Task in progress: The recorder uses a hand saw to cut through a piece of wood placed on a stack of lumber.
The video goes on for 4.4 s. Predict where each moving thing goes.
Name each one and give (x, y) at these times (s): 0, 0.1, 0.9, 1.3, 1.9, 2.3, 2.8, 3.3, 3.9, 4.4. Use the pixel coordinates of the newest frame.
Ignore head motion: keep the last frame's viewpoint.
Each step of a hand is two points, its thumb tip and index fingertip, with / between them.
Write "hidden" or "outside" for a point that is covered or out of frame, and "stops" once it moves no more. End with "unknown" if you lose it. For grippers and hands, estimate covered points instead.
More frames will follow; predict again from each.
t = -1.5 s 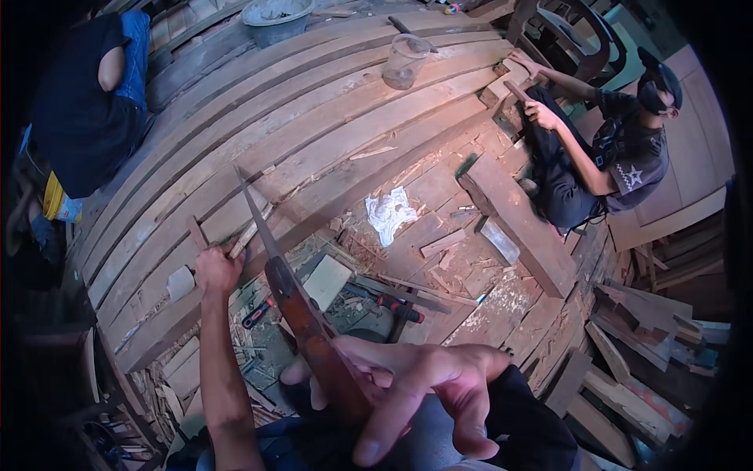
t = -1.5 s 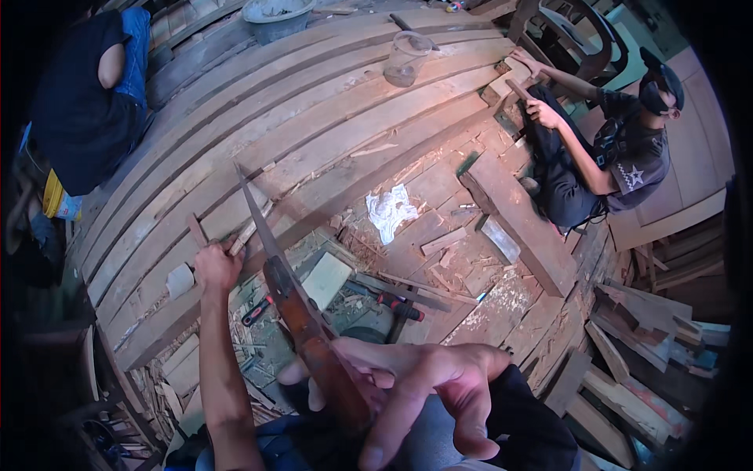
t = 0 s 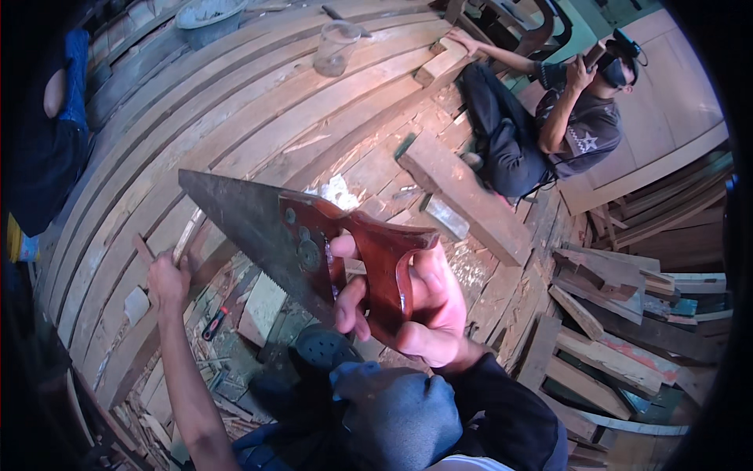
hand saw with red-brown handle: (288, 241) (286, 230) (280, 245) (260, 242) (208, 200) (284, 210) (294, 237) (274, 234) (275, 228) (281, 210)
thin pale wooden stick: (181, 245) (181, 240) (184, 241) (201, 227) (204, 233) (203, 229) (207, 215) (222, 206) (229, 197) (225, 204)
left hand: (186, 257)/(178, 251) (183, 255)/(170, 243) (192, 254)/(177, 243) (206, 254)/(203, 257) (202, 261)/(199, 257) (202, 251)/(194, 258) (214, 232)/(200, 234) (228, 211)/(216, 224) (232, 206)/(222, 213) (224, 218)/(219, 222)
right hand: (404, 352)/(416, 283) (389, 321)/(398, 246) (363, 266)/(349, 258) (341, 255)/(333, 252) (315, 248)/(312, 236) (356, 291)/(351, 266) (353, 309)/(355, 282) (342, 305)/(348, 285) (344, 289)/(348, 292) (341, 268)/(352, 276)

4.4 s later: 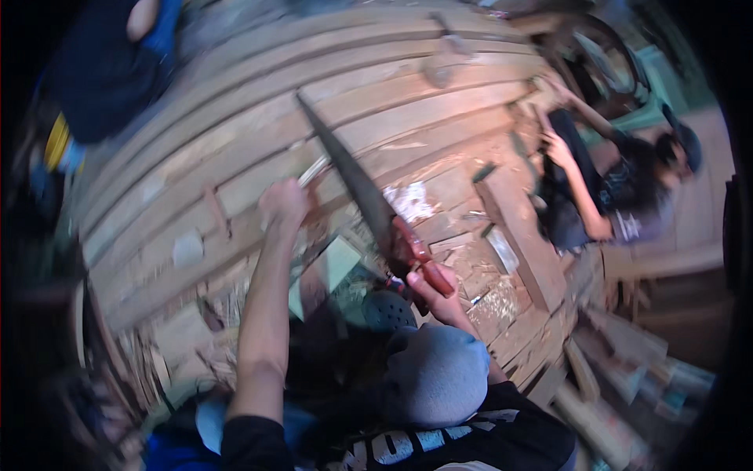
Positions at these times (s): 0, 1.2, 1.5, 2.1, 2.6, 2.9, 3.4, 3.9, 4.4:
hand saw with red-brown handle: (372, 206) (345, 196) (336, 202) (338, 208) (309, 185) (328, 197) (335, 213) (342, 218) (312, 202)
thin pale wooden stick: (307, 178) (291, 195) (285, 188) (294, 189) (300, 193) (296, 186) (281, 184) (296, 188) (284, 192)
left hand: (303, 191)/(295, 193) (279, 206)/(280, 202) (279, 207)/(278, 200) (283, 206)/(285, 205) (285, 205)/(287, 206) (284, 203)/(285, 200) (277, 202)/(273, 203) (284, 205)/(279, 201) (278, 203)/(275, 201)
right hand: (413, 276)/(419, 285) (392, 266)/(404, 266) (387, 267)/(401, 268) (380, 275)/(389, 276) (354, 254)/(362, 253) (366, 261)/(375, 261) (380, 280)/(391, 279) (363, 264)/(375, 265) (351, 259)/(363, 260)

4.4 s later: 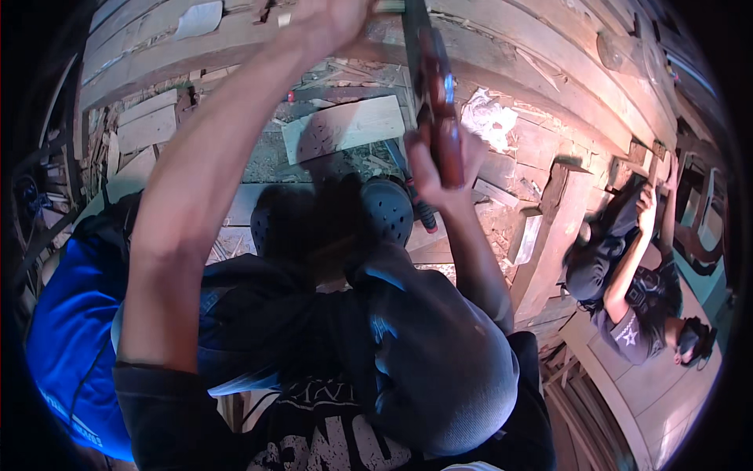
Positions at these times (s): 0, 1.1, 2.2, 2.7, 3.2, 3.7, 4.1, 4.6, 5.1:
hand saw with red-brown handle: (420, 35) (435, 56) (424, 75) (427, 19) (428, 86) (422, 37) (424, 36) (426, 90) (426, 28)
left hand: (364, 14)/(362, 10) (374, 21)/(363, 14) (357, 10)/(352, 7) (372, 13)/(364, 8) (359, 10)/(353, 7) (370, 15)/(365, 12) (368, 5)/(362, 2) (372, 7)/(367, 0) outside
right hand: (414, 137)/(428, 150) (428, 177)/(435, 178) (412, 171)/(415, 160) (420, 142)/(427, 149) (427, 179)/(424, 161) (413, 146)/(424, 157) (413, 140)/(428, 154) (416, 181)/(423, 188) (407, 163)/(412, 157)

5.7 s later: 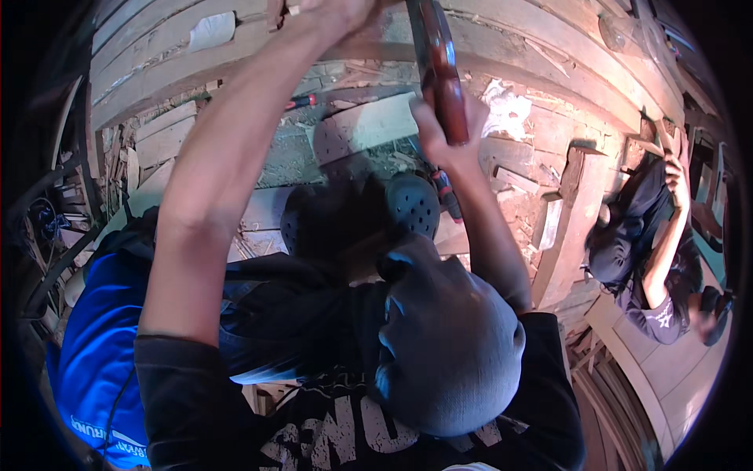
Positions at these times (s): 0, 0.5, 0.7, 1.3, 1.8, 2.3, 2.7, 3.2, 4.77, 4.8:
hand saw with red-brown handle: (422, 12) (426, 23) (430, 74) (436, 90) (421, 25) (414, 33) (423, 25) (420, 20) (415, 21) (415, 30)
left hand: outside (375, 2)/(371, 1) outside/(365, 3) outside outside (372, 20)/(371, 15) (380, 14)/(381, 11) (377, 18)/(377, 10) (371, 9)/(369, 11) (367, 7)/(366, 9)
right hand: (424, 135)/(430, 137) (429, 134)/(427, 126) (431, 151)/(434, 153) (432, 159)/(428, 133) (406, 137)/(416, 108) (428, 168)/(429, 162) (429, 127)/(438, 121) (421, 108)/(438, 96) (411, 137)/(423, 151) (411, 150)/(422, 166)

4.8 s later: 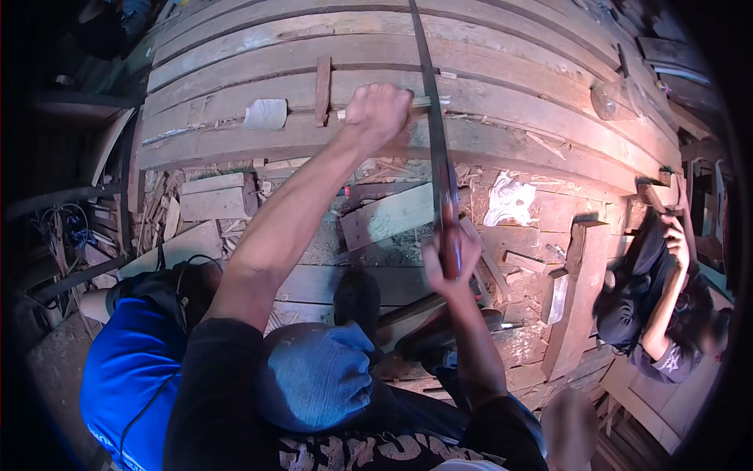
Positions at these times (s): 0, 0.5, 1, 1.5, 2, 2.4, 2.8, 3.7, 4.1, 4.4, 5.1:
hand saw with red-brown handle: (438, 135) (439, 141) (479, 172) (466, 199) (436, 108) (447, 137) (433, 89) (432, 88) (440, 99) stops
thin pale wooden stick: (416, 102) (416, 105) (416, 103) (415, 101) (415, 100) (425, 122) (423, 122) (417, 111) (411, 104) (403, 104) (407, 98)
left hand: (399, 110)/(398, 110) (396, 112)/(395, 110) (406, 88)/(397, 90) (406, 89)/(391, 85) (400, 116)/(398, 114) (406, 133)/(409, 126) (406, 133)/(406, 124) (401, 121)/(403, 115) (392, 118)/(395, 109) (391, 119)/(394, 106) (389, 108)/(391, 104)
right hand: (433, 240)/(442, 254) (432, 235)/(445, 244) (442, 194)/(458, 200) (445, 206)/(469, 207) (472, 249)/(484, 220) (473, 210)/(477, 184) (405, 175)/(403, 142) (398, 249)/(386, 207) (424, 312)/(404, 273) (452, 347)/(431, 315) (476, 395)/(448, 375)

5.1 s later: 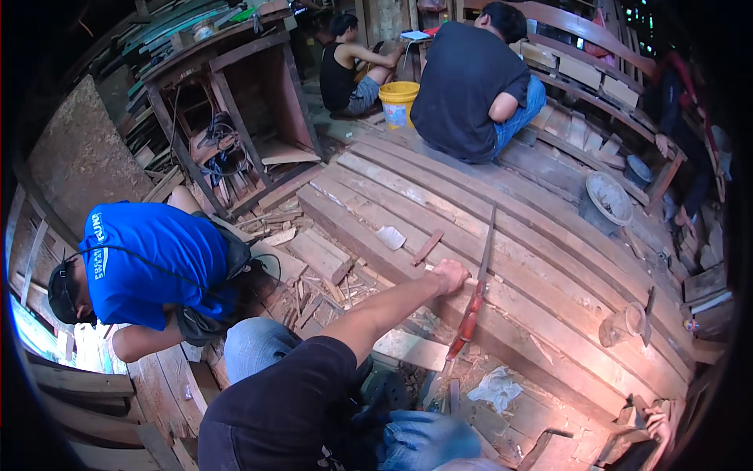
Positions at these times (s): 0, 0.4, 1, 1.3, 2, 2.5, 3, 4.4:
right hand: (389, 457)/(383, 423) (391, 458)/(386, 424) (343, 466)/(352, 442) outside/(369, 455) (381, 470)/(392, 467) outside/(393, 468) (391, 470)/(409, 464) (461, 321)/(458, 333)

